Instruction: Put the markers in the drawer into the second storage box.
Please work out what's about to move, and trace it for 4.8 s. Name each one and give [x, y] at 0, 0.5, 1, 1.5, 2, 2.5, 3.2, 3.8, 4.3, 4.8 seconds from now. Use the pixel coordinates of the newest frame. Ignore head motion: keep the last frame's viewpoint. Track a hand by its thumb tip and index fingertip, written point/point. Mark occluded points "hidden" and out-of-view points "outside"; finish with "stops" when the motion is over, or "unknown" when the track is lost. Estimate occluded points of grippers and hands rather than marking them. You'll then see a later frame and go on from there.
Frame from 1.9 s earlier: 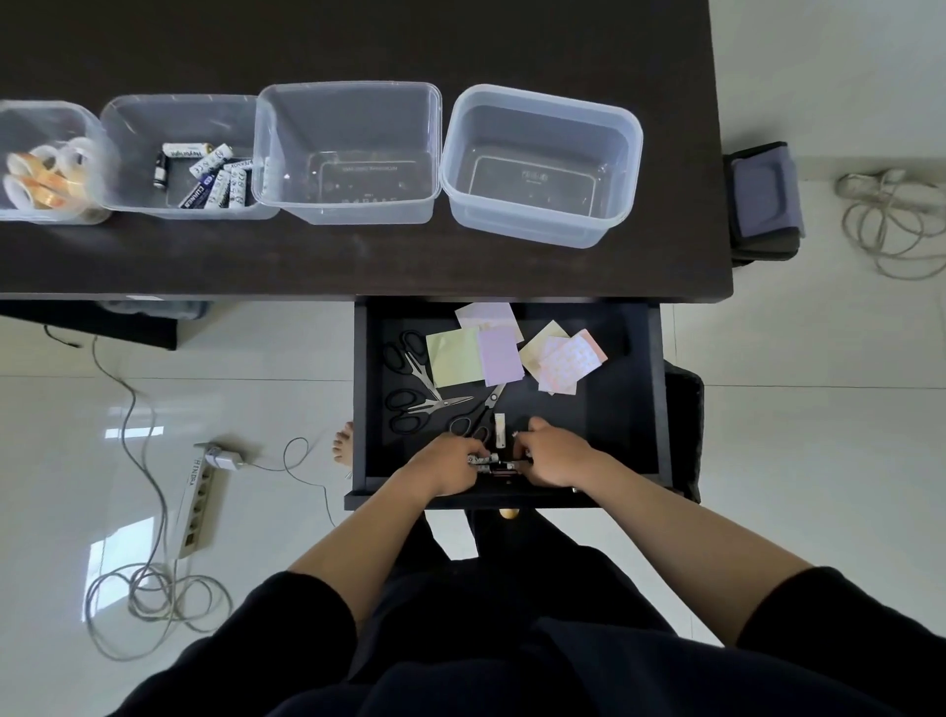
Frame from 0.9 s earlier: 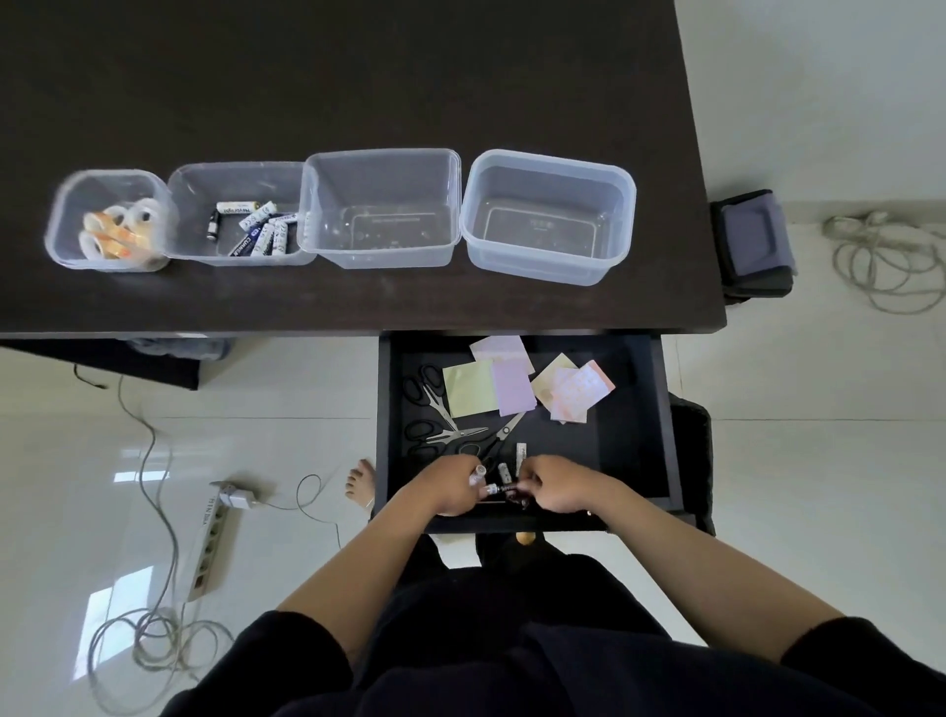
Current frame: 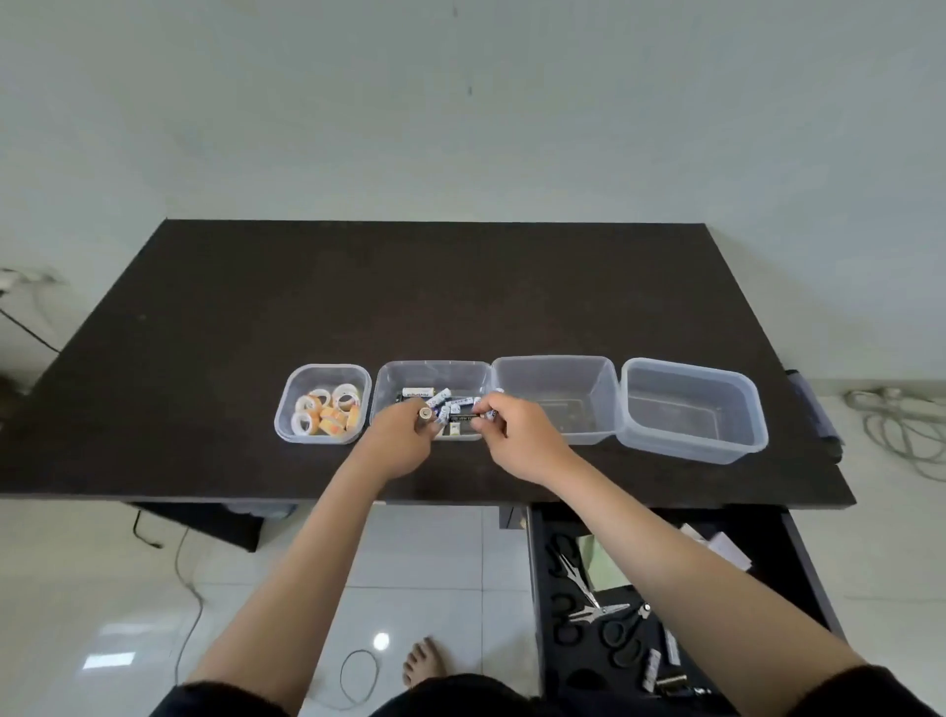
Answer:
first bunch of white markers: [432, 415] [408, 392] hidden hidden hidden hidden hidden hidden hidden hidden
first bunch of dark markers: [482, 415] [446, 388] [473, 406] [473, 406] hidden hidden hidden hidden hidden hidden
second bunch of white markers: hidden hidden hidden hidden [659, 671] [664, 681] [658, 685] [630, 687] [654, 675] [664, 686]
bunch of black and white markers: hidden hidden hidden hidden [673, 647] [695, 680] [683, 679] [686, 670] [691, 657] [697, 655]
left hand: [436, 420]/[428, 424] [400, 403]/[412, 381] [441, 454]/[453, 444] [591, 581]/[602, 578] [660, 668]/[663, 656] [654, 676]/[659, 671] [654, 683]/[651, 682] [624, 682]/[617, 672] [648, 669]/[649, 667] [655, 687]/[655, 694]
right hand: [477, 418]/[472, 416] [430, 390]/[430, 378] [486, 433]/[479, 427] [649, 583]/[643, 587] [696, 660]/[660, 621] [694, 676]/[691, 672] [689, 687]/[697, 698] [699, 683]/[697, 693] [704, 677]/[697, 682] [713, 674]/[700, 677]

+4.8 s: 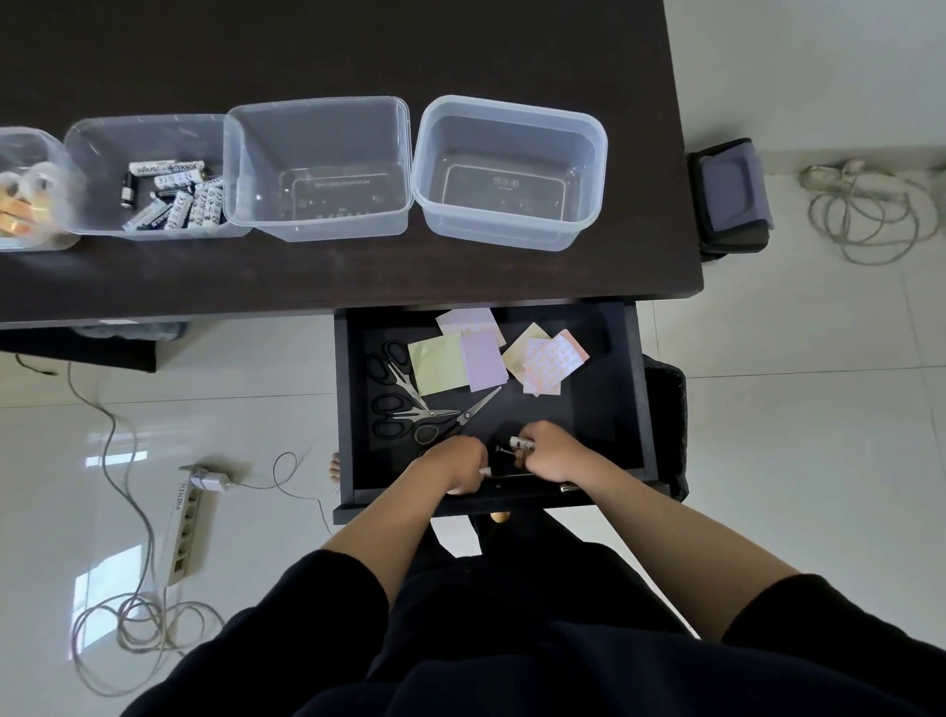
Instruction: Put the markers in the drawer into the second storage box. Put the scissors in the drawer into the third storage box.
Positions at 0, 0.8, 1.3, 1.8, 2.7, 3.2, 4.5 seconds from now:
second bunch of white markers: [483, 472] [435, 413] [191, 243] [121, 165] hidden hidden hidden
bunch of black and white markers: [519, 445] [488, 408] [245, 258] [156, 162] hidden hidden hidden
two small black-handled scissors: [399, 395] [399, 395] [399, 395] [399, 395] hidden hidden [426, 428]
green square sticky note pad: [436, 364] [436, 364] [436, 364] [436, 364] [436, 364] [459, 379] [480, 388]
yellow sticky note pad: [523, 349] [523, 349] [523, 349] [523, 349] [523, 349] [524, 359] [570, 400]
purple sticky note pad: [483, 359] [483, 359] [483, 359] [483, 359] [483, 359] [484, 369] [538, 380]
left hand: [472, 474]/[476, 478] [437, 421]/[441, 419] [186, 249]/[207, 254] [82, 179]/[122, 165] [370, 371]/[386, 353] [465, 396]/[455, 343] [423, 464]/[405, 400]
right hand: [530, 459]/[519, 462] [493, 420]/[479, 419] [247, 267]/[234, 266] [158, 168]/[147, 145] [443, 389]/[447, 370] [513, 394]/[517, 338] [519, 448]/[510, 416]

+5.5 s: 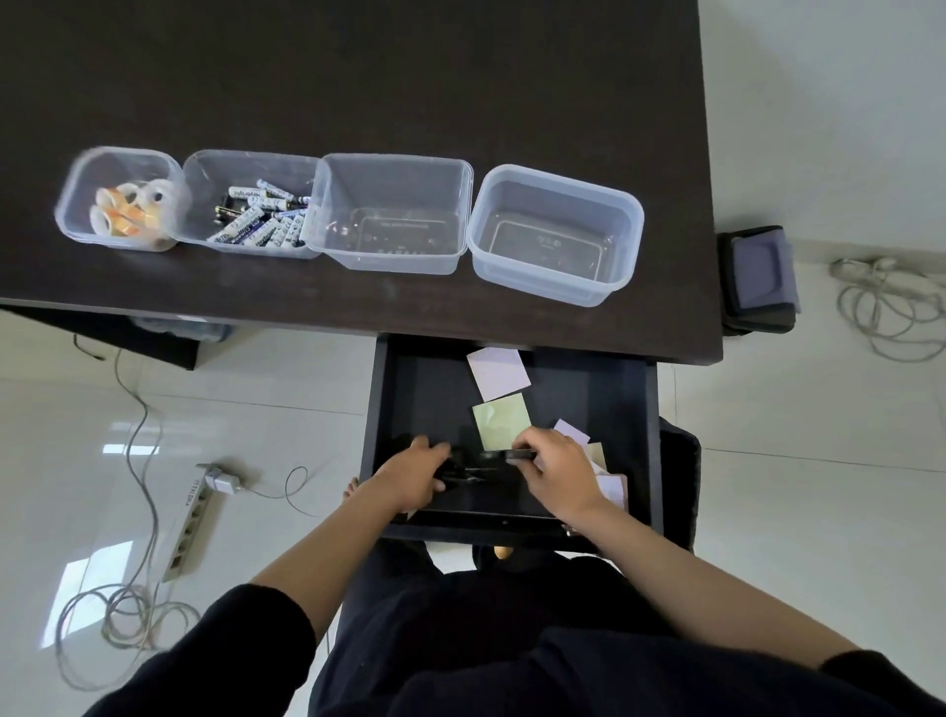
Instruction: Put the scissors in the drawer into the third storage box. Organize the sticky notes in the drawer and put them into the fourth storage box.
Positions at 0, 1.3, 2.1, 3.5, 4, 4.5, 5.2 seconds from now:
two small black-handled scissors: [452, 473] [389, 215] stops
large black and gray scissors: [514, 454] [461, 319] [416, 201] [387, 232] stops
green square sticky note pad: [501, 421] [501, 421] [501, 421] [505, 421] [506, 437] [499, 456] [510, 462]
pink sticky note pad: [610, 491] [610, 491] hidden hidden [581, 487] [578, 468] [531, 436]
left hand: [438, 480]/[446, 451] [366, 199]/[378, 186] [360, 248]/[329, 161] [484, 430]/[488, 397] [489, 438]/[478, 411] [481, 463]/[472, 430] [490, 472]/[499, 441]
right hand: [509, 460]/[516, 455] [433, 337]/[430, 318] [386, 213]/[397, 179] [566, 460]/[577, 436] [592, 490]/[596, 453] [569, 460]/[580, 450] [524, 433]/[538, 435]

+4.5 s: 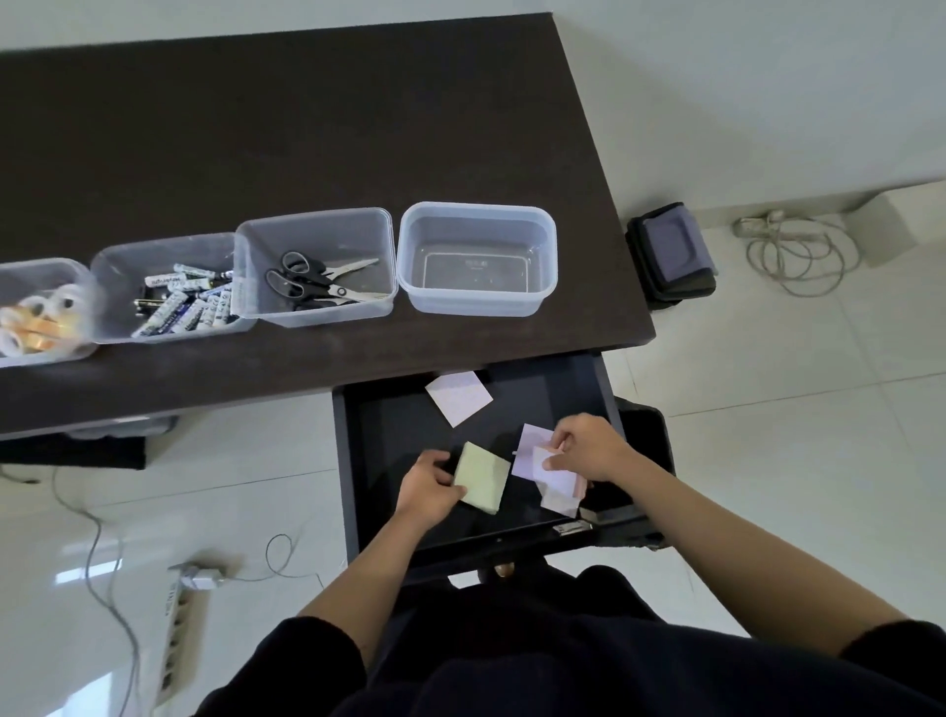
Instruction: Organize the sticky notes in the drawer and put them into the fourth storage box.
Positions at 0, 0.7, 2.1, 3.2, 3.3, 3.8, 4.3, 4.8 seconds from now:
green square sticky note pad: [480, 478] [496, 486] [447, 487] [431, 518] [438, 511] [459, 499] [475, 485] [499, 455]
pink sticky note pad: [556, 469] [509, 457] [440, 463] [416, 508] [424, 504] [453, 499] [464, 488] [489, 457]
green sticky note pad with pale lilac back: [458, 396] [458, 396] [458, 396] [470, 435] [480, 441] [498, 417] [517, 421] [521, 438]
left hand: [464, 490]/[448, 459] [474, 496]/[476, 463] [433, 470]/[426, 451] [402, 529]/[398, 499] [407, 522]/[406, 492] [429, 501]/[431, 470] [440, 488]/[437, 458] [461, 465]/[462, 433]
right hand: [545, 464]/[553, 452] [496, 450]/[510, 448] [438, 467]/[436, 433] [483, 427]/[487, 407] [498, 428]/[495, 406] [521, 435]/[509, 417] [525, 403]/[521, 399] [516, 400]/[498, 415]

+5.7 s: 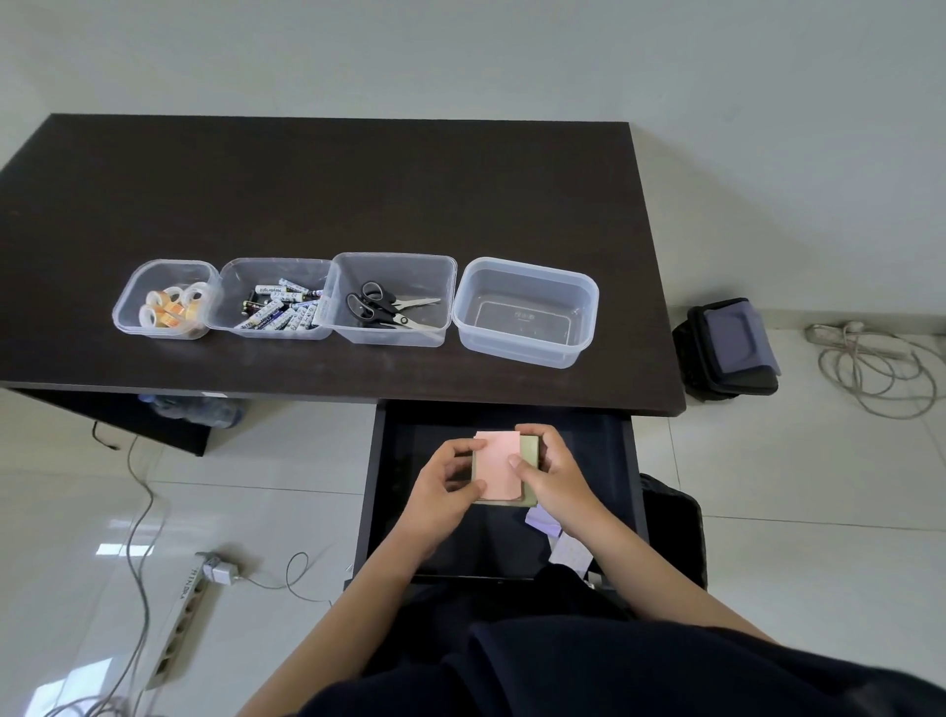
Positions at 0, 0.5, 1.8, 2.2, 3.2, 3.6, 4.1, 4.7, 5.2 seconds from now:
green square sticky note pad: [507, 472] [505, 468] [455, 497] [457, 494] [491, 486] [497, 482] [504, 488] [497, 477] [478, 493]
pink sticky note pad: [498, 464] [495, 457] [442, 489] [444, 487] [476, 479] [485, 473] [494, 479] [485, 468] [470, 484]
yellow sticky note pad: hidden hidden [549, 552] [547, 552] [533, 489] [522, 507] [526, 510] hidden hidden
small sticky note pad with whitish back: [571, 556] [571, 556] [565, 549] [568, 560] [551, 560] stops
left hand: [484, 484]/[486, 447] [479, 480]/[485, 440] [436, 516]/[431, 476] [438, 512]/[435, 473] [466, 506]/[468, 465] [473, 498]/[474, 455] [479, 499]/[485, 456] [475, 494]/[473, 449] [460, 506]/[463, 464]
right hand: [510, 456]/[514, 430] [505, 460]/[515, 422] [563, 548]/[568, 519] [556, 520]/[556, 524] [528, 449]/[515, 458] [520, 438]/[505, 449] [528, 435]/[512, 454] [509, 460]/[513, 427] [520, 468]/[522, 454]

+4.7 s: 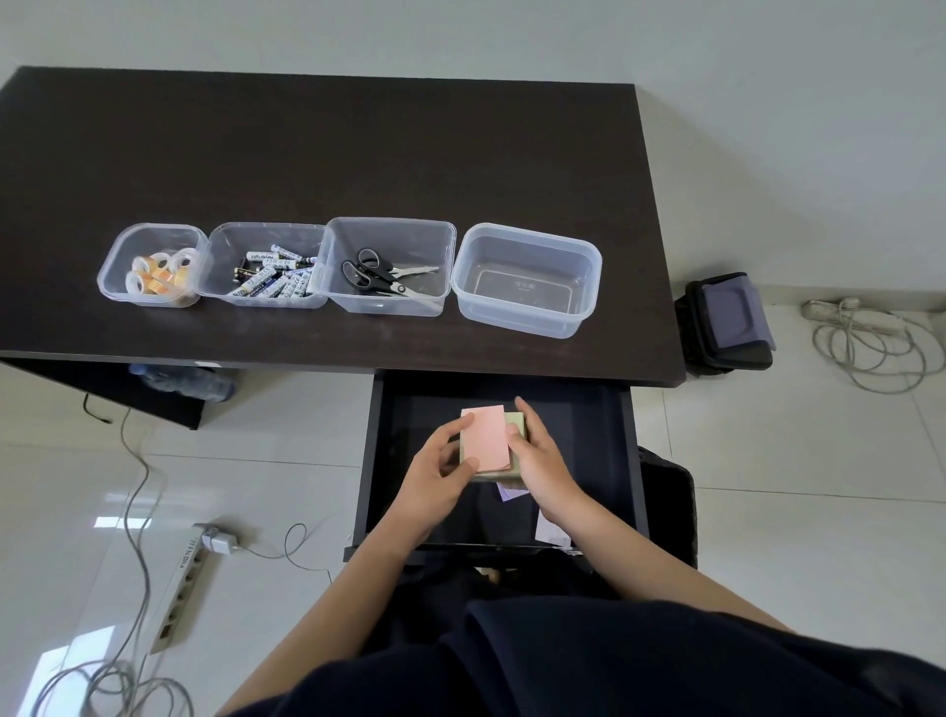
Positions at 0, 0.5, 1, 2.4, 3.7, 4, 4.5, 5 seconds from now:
green square sticky note pad: [497, 446] [478, 462] [456, 475] [475, 456] [480, 451] [466, 460] [468, 475] [467, 483]
pink sticky note pad: [485, 438] [469, 453] [447, 467] [457, 448] hidden hidden hidden hidden
purple sticky note pad: [511, 491] [511, 491] [519, 461] [478, 421] [475, 432] [457, 439] [463, 455] [461, 470]
left hand: [475, 462]/[474, 419] [459, 475]/[463, 433] [437, 490]/[436, 445] [473, 461]/[459, 418] [469, 455]/[460, 429] [456, 463]/[449, 437] [458, 477]/[451, 451] [457, 484]/[451, 457]
right hand: [509, 430]/[513, 398] [519, 439]/[521, 424] [527, 488]/[530, 457] [483, 436]/[492, 404] [485, 451]/[480, 422] [515, 448]/[509, 430] [556, 513]/[546, 494] [551, 523]/[550, 491]

